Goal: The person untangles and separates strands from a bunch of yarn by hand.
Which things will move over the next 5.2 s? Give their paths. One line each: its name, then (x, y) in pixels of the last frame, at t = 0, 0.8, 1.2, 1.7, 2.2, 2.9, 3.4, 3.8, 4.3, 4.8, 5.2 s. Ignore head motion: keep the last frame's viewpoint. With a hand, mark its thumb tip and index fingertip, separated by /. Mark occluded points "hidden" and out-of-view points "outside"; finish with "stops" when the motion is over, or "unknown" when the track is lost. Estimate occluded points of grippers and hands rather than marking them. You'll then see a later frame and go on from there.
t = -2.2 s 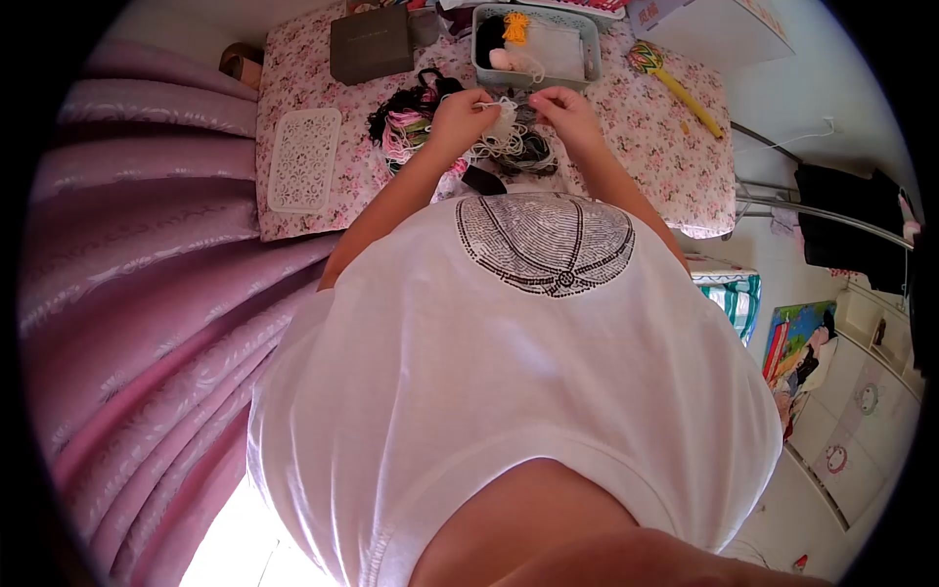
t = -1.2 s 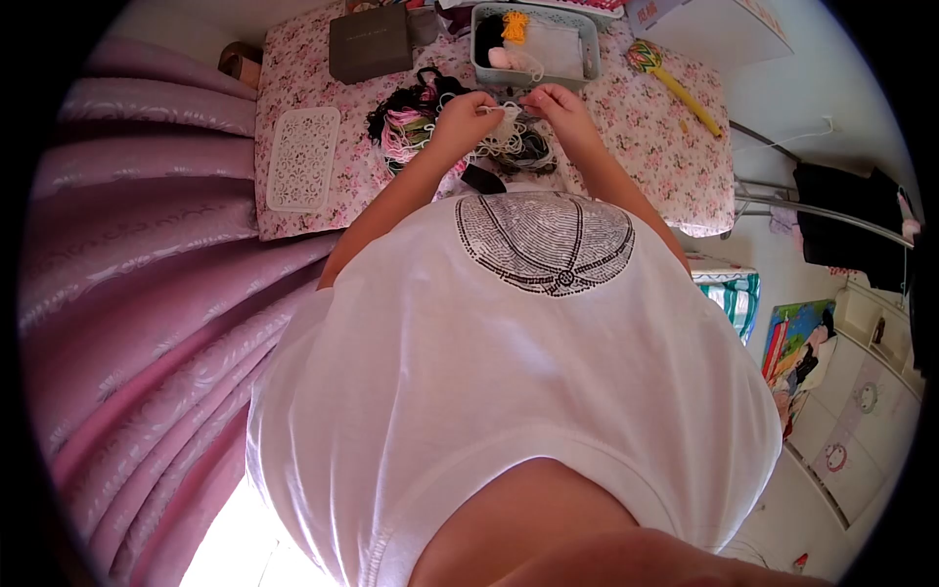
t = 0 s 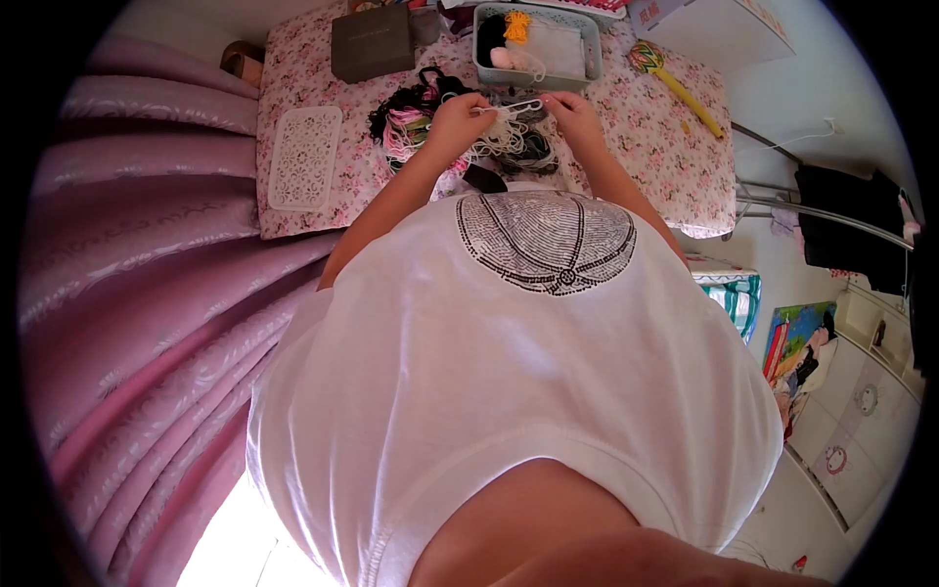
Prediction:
tangled white yarn: (499, 128) (500, 125) (509, 126) (505, 129) (482, 120) (509, 129) (518, 115) (527, 114) (520, 112) (515, 108) (510, 105)
left hand: (494, 115)/(487, 112) (495, 112)/(490, 113) (501, 115)/(494, 115) (501, 111)/(497, 112) (471, 108)/(465, 108) (507, 111)/(504, 113) (509, 108)/(510, 108) (513, 104)/(514, 105) (515, 99)/(520, 106) (510, 94)/(513, 100) (501, 87)/(503, 95)
right hand: (544, 100)/(542, 103) (556, 108)/(557, 111) (532, 111)/(531, 111) (523, 121)/(523, 117) (604, 100)/(594, 98) (526, 109)/(519, 103) (527, 108)/(523, 93) (538, 109)/(526, 96) (530, 104)/(526, 93) (540, 95)/(523, 91) (513, 112)/(513, 98)

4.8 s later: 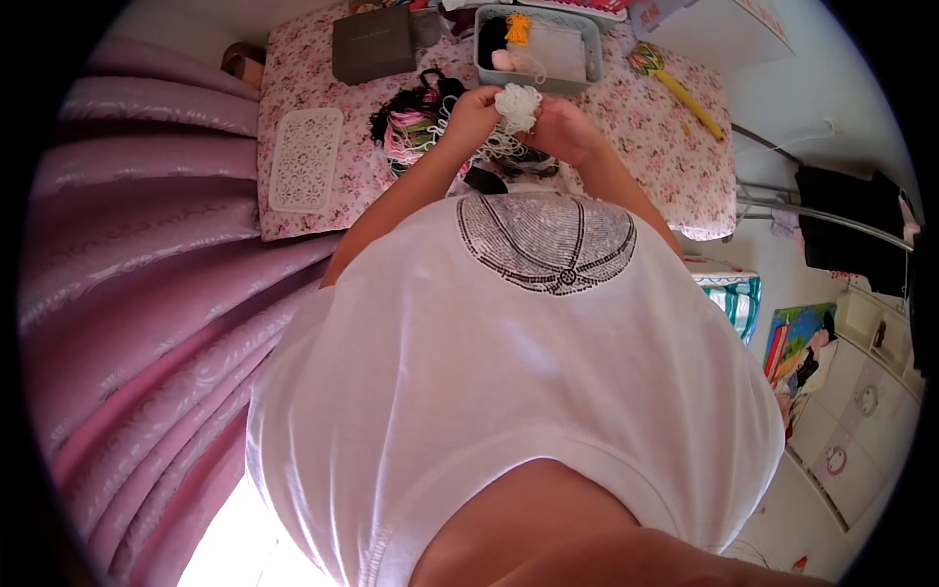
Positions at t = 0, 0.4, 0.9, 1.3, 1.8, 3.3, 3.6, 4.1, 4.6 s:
tangled white yarn: (515, 110) (511, 107) (543, 112) (535, 105) (501, 125) (516, 120) (514, 121) (509, 110) (516, 103)
left hand: (510, 96)/(514, 103) (501, 90)/(503, 98) (511, 95)/(509, 99) (480, 83)/(483, 91) (500, 91)/(503, 96) (508, 108)/(491, 111) (516, 115)/(493, 113) (487, 101)/(482, 108) (498, 94)/(491, 111)
right hand: (541, 98)/(523, 93) (513, 115)/(513, 101) (561, 87)/(538, 88) (572, 99)/(566, 86) (522, 116)/(519, 101) (537, 105)/(536, 102) (536, 106)/(533, 104) (585, 94)/(584, 86) (555, 95)/(553, 81)

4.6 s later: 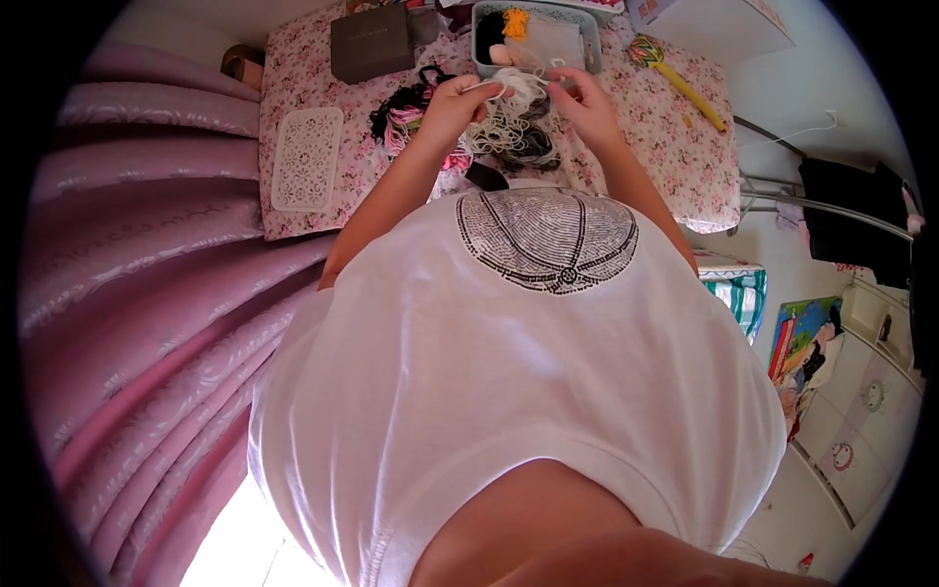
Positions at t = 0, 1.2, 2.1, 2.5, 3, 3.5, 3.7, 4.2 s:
tangled white yarn: (514, 97) (512, 99) (482, 100) (493, 101) (502, 107) stops
left hand: (495, 88)/(489, 105) (516, 100)/(512, 89) (472, 88)/(475, 85) (485, 88)/(491, 84) (498, 93)/(503, 89) (498, 93)/(505, 92) (498, 94)/(506, 93) (497, 103)/(488, 102)
right hand: (553, 88)/(550, 74) (532, 102)/(540, 75) (565, 94)/(559, 92) (574, 82)/(566, 80) (519, 96)/(524, 85) (526, 97)/(527, 85) (518, 103)/(521, 90) (536, 94)/(529, 94)

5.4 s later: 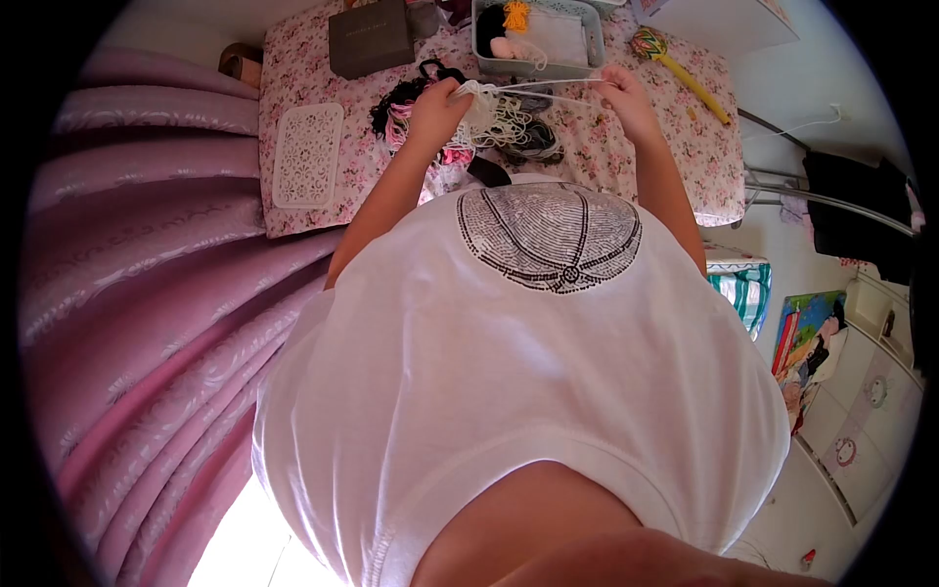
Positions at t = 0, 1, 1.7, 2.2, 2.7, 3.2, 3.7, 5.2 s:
tangled white yarn: (481, 109) (517, 97) (510, 106) (525, 108) (509, 114) (506, 109) (518, 109) (509, 112)
left hand: (470, 97)/(459, 96) (506, 88)/(509, 88) (513, 97)/(506, 91) (516, 96)/(511, 100) (505, 93)/(505, 96) (498, 83)/(502, 85) (516, 101)/(512, 93) (518, 93)/(514, 90)
right hand: (595, 81)/(597, 79) (534, 76)/(532, 68) (526, 92)/(529, 84) (548, 82)/(530, 79) (547, 83)/(538, 83) (529, 96)/(529, 90) (539, 87)/(533, 88) (523, 101)/(523, 96)

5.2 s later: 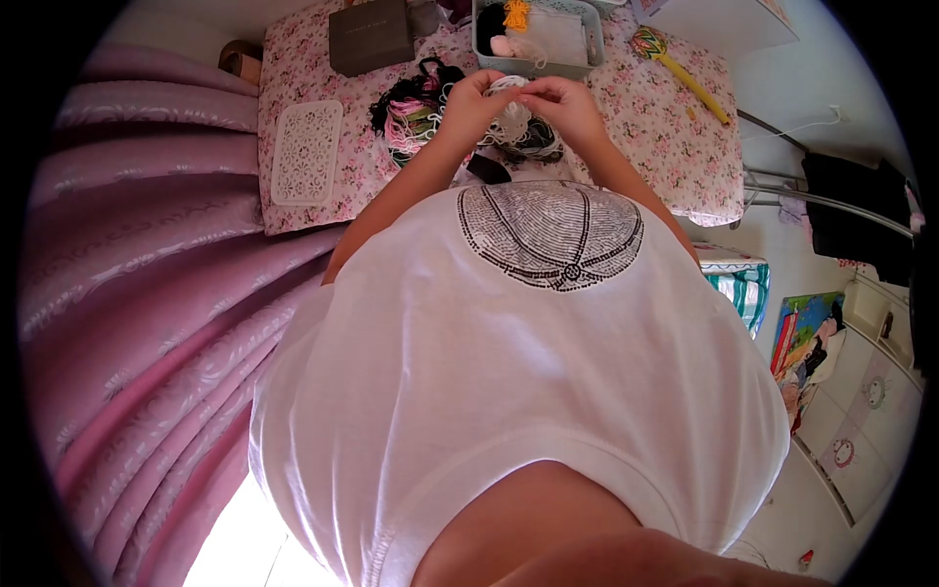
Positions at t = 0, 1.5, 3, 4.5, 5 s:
left hand: (519, 90)/(515, 87) (513, 100)/(507, 93) (509, 107)/(501, 103) (505, 100)/(501, 98) (512, 96)/(507, 98)
right hand: (523, 99)/(523, 93) (524, 110)/(528, 101) (531, 107)/(533, 98) (534, 114)/(535, 108) (558, 77)/(550, 75)

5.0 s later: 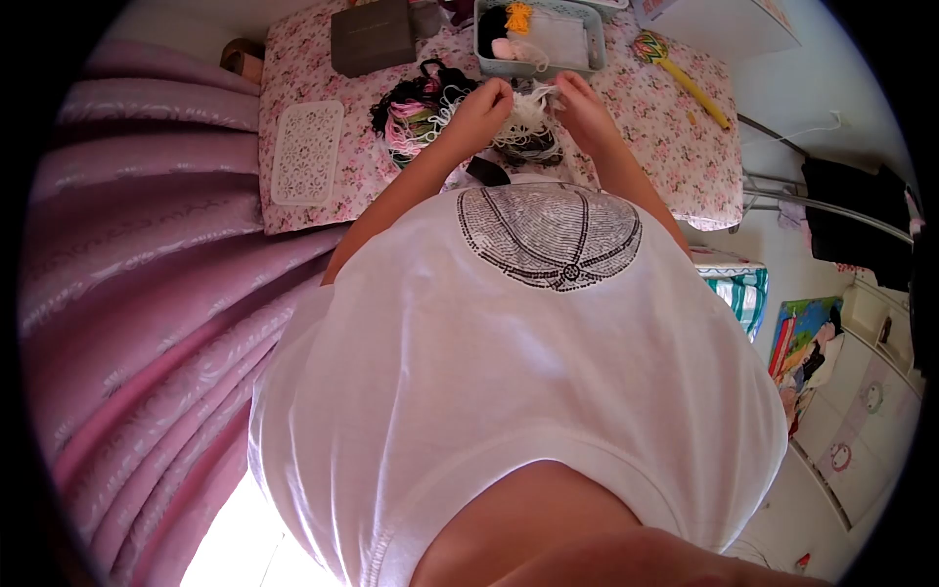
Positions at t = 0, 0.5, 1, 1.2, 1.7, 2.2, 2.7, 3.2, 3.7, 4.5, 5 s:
tangled white yarn: (528, 112) (553, 94) (577, 103) (573, 100) (544, 103) (536, 97) (543, 108) (564, 103) (566, 103) (517, 99) (556, 103)
left hand: (513, 100)/(507, 101) (529, 118)/(537, 110) (481, 96)/(483, 103) (473, 99)/(473, 106) (517, 96)/(526, 102) (516, 81)/(517, 82) (539, 98)/(534, 90) (568, 99)/(565, 94) (545, 89)/(544, 93) (499, 79)/(497, 79) (544, 90)/(545, 89)
right hand: (559, 81)/(551, 79) (574, 74)/(550, 68) (600, 89)/(592, 88) (600, 92)/(596, 87) (565, 93)/(564, 80) (568, 106)/(579, 98) (556, 103)/(551, 92) (579, 87)/(563, 83) (582, 85)/(566, 79) (614, 90)/(616, 86) (571, 86)/(560, 83)

